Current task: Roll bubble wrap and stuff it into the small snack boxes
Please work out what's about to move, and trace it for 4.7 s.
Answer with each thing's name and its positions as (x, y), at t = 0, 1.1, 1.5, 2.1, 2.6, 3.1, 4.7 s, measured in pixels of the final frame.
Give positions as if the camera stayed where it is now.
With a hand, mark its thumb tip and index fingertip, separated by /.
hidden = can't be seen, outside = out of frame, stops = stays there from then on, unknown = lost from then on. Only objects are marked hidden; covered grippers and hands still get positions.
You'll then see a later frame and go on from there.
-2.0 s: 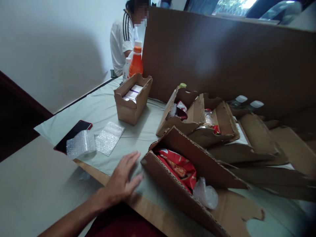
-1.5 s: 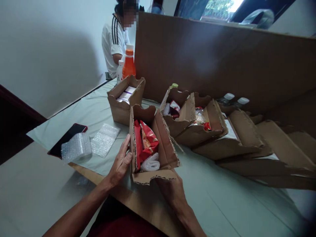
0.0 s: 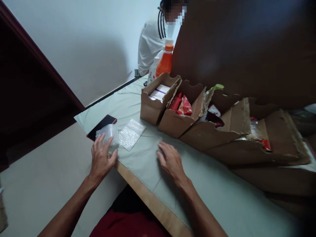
cardboard box with white and purple packs: (159, 98) (155, 101) (151, 115) (184, 168) (221, 171) (218, 165) (222, 166)
flat bubble wrap sheet: (131, 134) (131, 134) (131, 134) (131, 134) (131, 134) (131, 134) (167, 221)
curled bubble wrap piece: (108, 136) (113, 131) (104, 136) (127, 146) stops
left hand: (116, 148)/(114, 138) (137, 147)/(139, 139) (129, 141)/(131, 139) (137, 154)/(136, 143) (174, 165)/(173, 143) (174, 128)/(166, 113) (171, 203)/(158, 195)
right hand: (159, 152)/(156, 145) (149, 101)/(149, 107) (153, 128)/(150, 133) (255, 225)/(284, 204) (237, 206)/(244, 197) (220, 193)/(221, 182) (179, 208)/(198, 178)

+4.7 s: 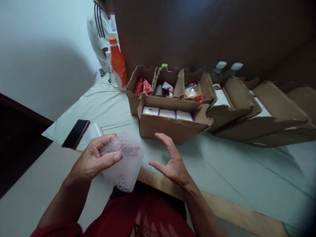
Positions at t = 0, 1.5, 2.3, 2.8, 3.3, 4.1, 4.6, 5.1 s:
cardboard box with white and purple packs: (170, 120) (170, 120) (170, 120) (170, 120) (170, 120) (180, 137) (184, 137) (111, 128)
flat bubble wrap sheet: (123, 161) (154, 158) (180, 102) (169, 118) (169, 115) (178, 135) (181, 134) (111, 127)
left hand: (124, 150)/(120, 153) (132, 145)/(130, 140) (145, 102)/(146, 102) (147, 111)/(146, 113) (160, 104)/(158, 108) (150, 153)/(145, 135) (151, 151)/(145, 132) unknown
right hand: (147, 160)/(153, 134) (183, 159)/(184, 154) (219, 100)/(216, 100) (193, 115)/(196, 115) (188, 112)/(189, 119) (197, 150)/(196, 147) (198, 151)/(200, 146) (132, 115)/(132, 99)

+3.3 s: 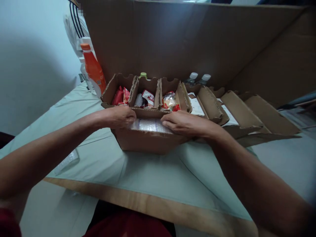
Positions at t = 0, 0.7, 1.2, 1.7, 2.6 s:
cardboard box with white and purple packs: (149, 134) (160, 149) (163, 149) (84, 145) (97, 100)
flat bubble wrap sheet: (149, 125) (158, 147) (160, 146) (85, 142) (96, 92)
left hand: (135, 116)/(135, 121) (129, 171)/(123, 150) (129, 170)/(122, 148) unknown
right hand: (165, 123)/(166, 131) (176, 163)/(176, 159) (177, 165)/(179, 157) (107, 129)/(107, 111) (111, 134)/(107, 129)

